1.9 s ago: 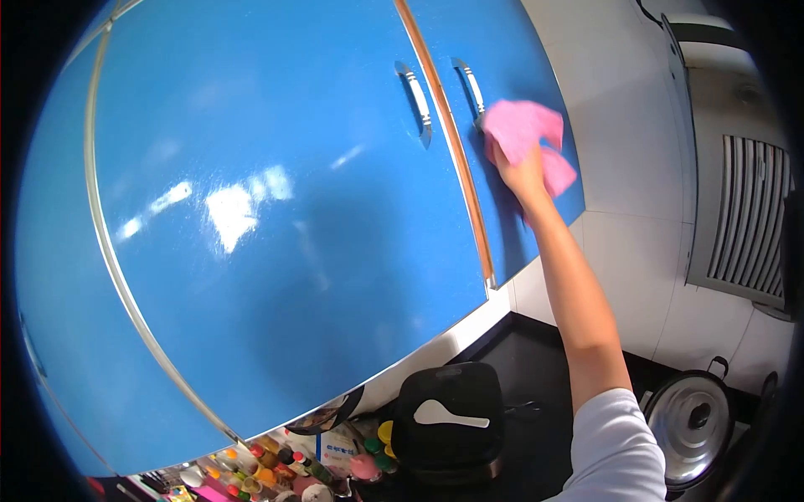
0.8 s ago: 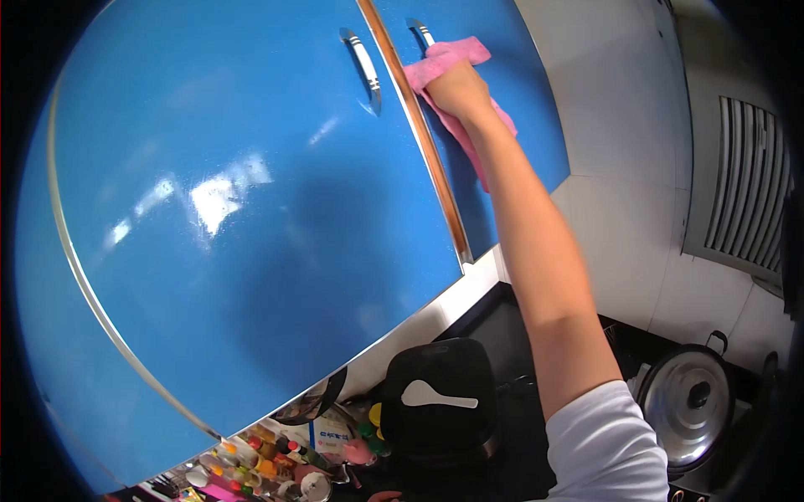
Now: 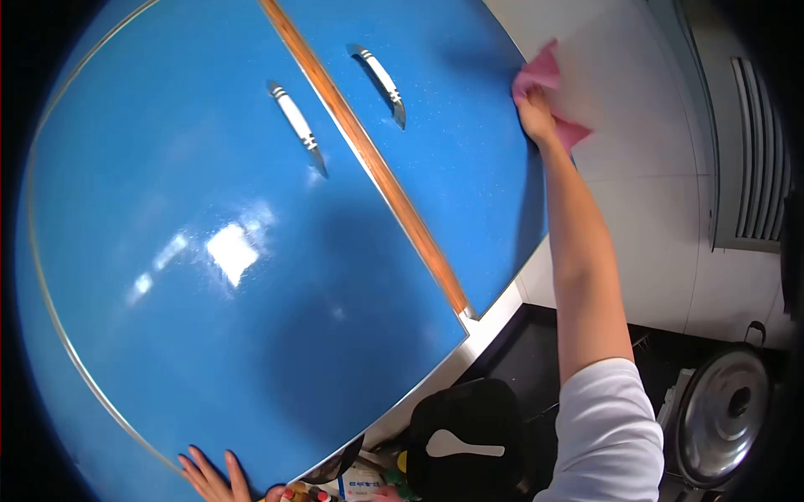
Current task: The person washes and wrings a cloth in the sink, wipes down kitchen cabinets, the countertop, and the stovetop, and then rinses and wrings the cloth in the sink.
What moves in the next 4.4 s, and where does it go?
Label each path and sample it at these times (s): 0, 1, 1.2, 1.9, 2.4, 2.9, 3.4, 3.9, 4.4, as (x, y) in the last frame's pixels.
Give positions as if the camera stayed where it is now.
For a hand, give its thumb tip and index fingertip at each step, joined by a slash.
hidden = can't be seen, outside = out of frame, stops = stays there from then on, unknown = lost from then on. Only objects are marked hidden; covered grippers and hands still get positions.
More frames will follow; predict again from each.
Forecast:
pink cleaning cloth: (544, 83) (554, 183) (471, 279) (468, 23) (494, 46) (492, 264) (433, 253) (51, 168) outside
left hand: (276, 489)/(230, 459) (286, 488)/(230, 453) (285, 489)/(230, 454) (283, 492)/(230, 456) (283, 493)/(232, 458) (282, 493)/(234, 458) outside unknown
right hand: (505, 84)/(513, 77) (553, 173)/(549, 163) (481, 293)/(467, 264) (438, 27)/(444, 26) (485, 57)/(488, 40) (539, 233)/(527, 215) (386, 264)/(389, 220) (39, 216)/(52, 178) outside

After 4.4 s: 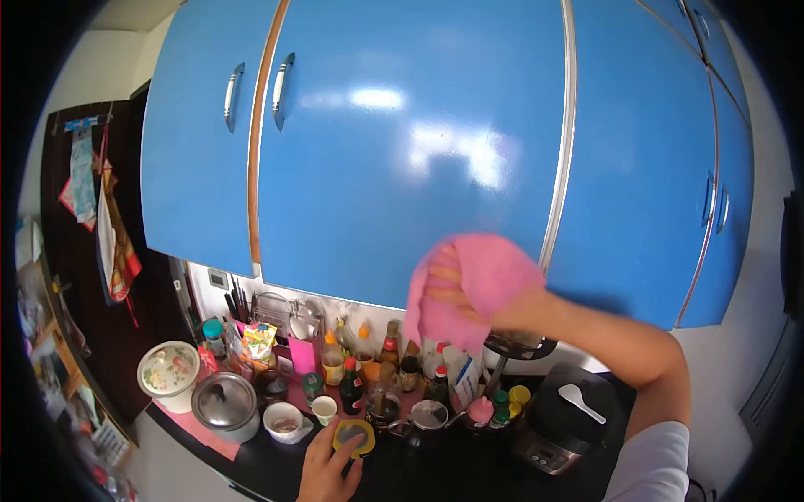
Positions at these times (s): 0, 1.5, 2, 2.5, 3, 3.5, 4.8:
pink cleaning cloth: (475, 284) hidden (291, 243) (421, 275) (331, 280) (233, 48) (224, 242)

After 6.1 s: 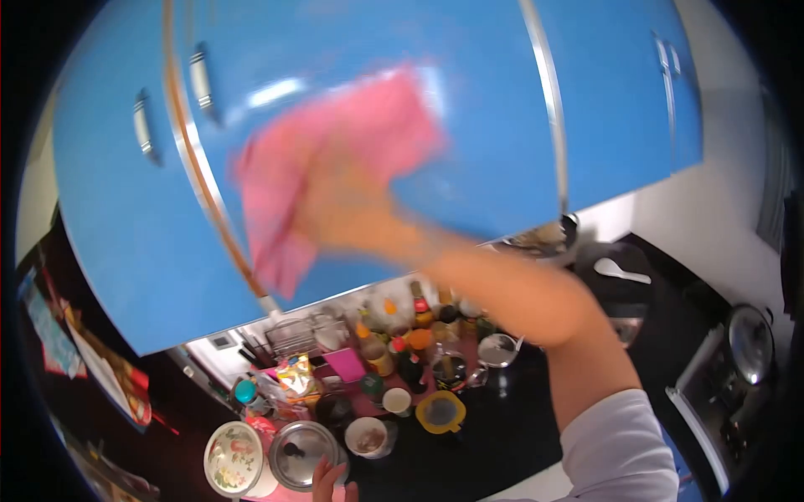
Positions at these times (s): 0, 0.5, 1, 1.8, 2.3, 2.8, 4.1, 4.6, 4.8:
pink cleaning cloth: (329, 151) (521, 78) (523, 297) (524, 497) outside (393, 483) (503, 452) (550, 372) (571, 378)
left hand: (350, 489)/(336, 469) (395, 476)/(387, 457) outside/(431, 483) (478, 491)/(484, 491) outside/(400, 497) (364, 498)/(359, 488) (466, 469)/(464, 459) (485, 467)/(484, 459) (540, 431)/(539, 422)
right hand: (305, 217)/(305, 205) (489, 90)/(494, 69) (525, 304)/(530, 275) (564, 482)/(530, 484) outside (382, 500)/(370, 483) (490, 470)/(486, 456) (536, 374)/(537, 360) (560, 385)/(559, 371)

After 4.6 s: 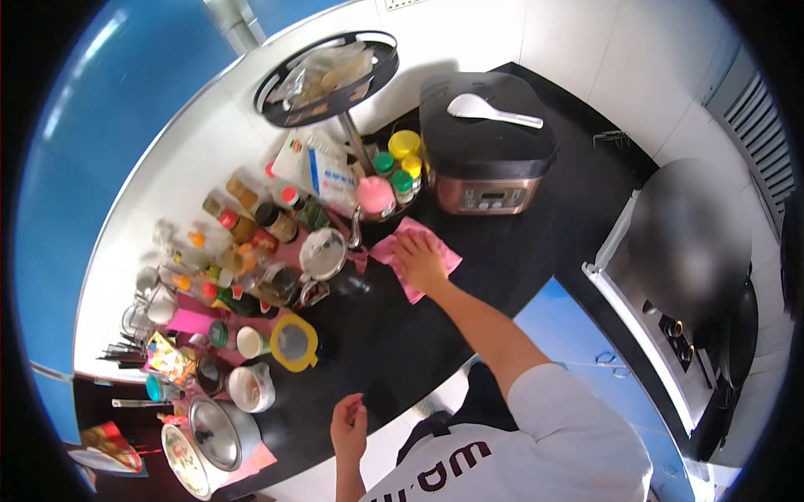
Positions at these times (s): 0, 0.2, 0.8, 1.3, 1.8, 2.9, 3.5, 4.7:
pink cleaning cloth: (415, 256) (445, 261) (559, 219) (592, 171) (595, 208) (644, 300) (694, 403) (684, 385)
left hand: (360, 408)/(356, 396) (407, 358)/(404, 345) (489, 292)/(490, 280) (464, 296)/(460, 287) (468, 318)/(468, 304) (583, 389)/(584, 379) (616, 385)/(618, 377) (661, 440)/(664, 432)
right hand: (396, 262)/(392, 244) (431, 273)/(426, 254) (544, 214)/(550, 200) (583, 165)/(586, 157) (588, 198)/(600, 192) (636, 299)/(642, 284) (692, 399)/(701, 395) (674, 387)/(683, 373)

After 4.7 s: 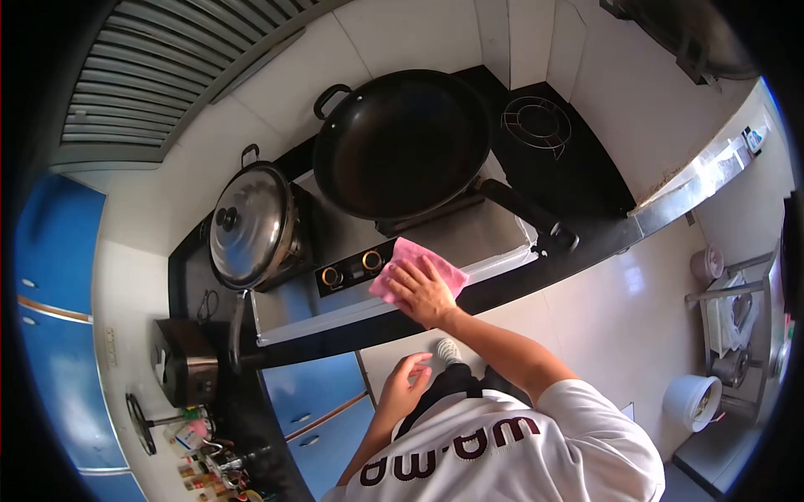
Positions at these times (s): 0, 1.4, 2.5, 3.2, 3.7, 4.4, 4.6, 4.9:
pink cleaning cloth: (417, 275) (491, 242) (335, 312) (470, 259) (312, 303) (282, 305) (308, 298) (361, 304)
left hand: (429, 372)/(428, 357) (366, 371)/(364, 359) (358, 378)/(356, 366) (367, 368)/(365, 356) (345, 380)/(344, 370) (346, 396)/(343, 387) (349, 384)/(347, 374) (361, 381)/(360, 370)
right hand: (397, 304)/(390, 279) (455, 246)/(463, 219) (324, 342)/(310, 322) (462, 278)/(450, 257) (307, 327)/(292, 304) (275, 327)/(264, 313) (300, 319)/(287, 298) (359, 325)/(338, 304)

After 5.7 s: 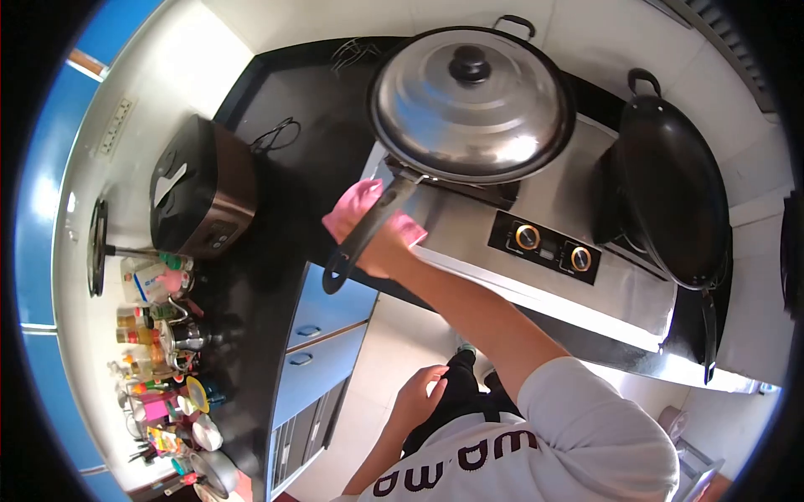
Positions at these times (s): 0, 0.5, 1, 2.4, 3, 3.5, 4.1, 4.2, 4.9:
pink cleaning cloth: (368, 218) (577, 318) (700, 344) (732, 382) (760, 347) (740, 335) (734, 316) stops
left hand: (445, 382)/(444, 368) (508, 374)/(513, 360) (550, 397)/(556, 385) (697, 427)/(698, 422) (751, 380)/(752, 374) (752, 344)/(752, 338) (735, 316)/(727, 317) (737, 314)/(732, 318) (739, 315)/(733, 315)
right hand: (359, 246)/(349, 229) (550, 344)/(552, 320) (689, 356)/(696, 347) (722, 392)/(732, 385) (760, 354)/(761, 348) (739, 343)/(740, 330) (733, 325)/(736, 319) (732, 328)/(730, 320) (736, 322)/(738, 316)

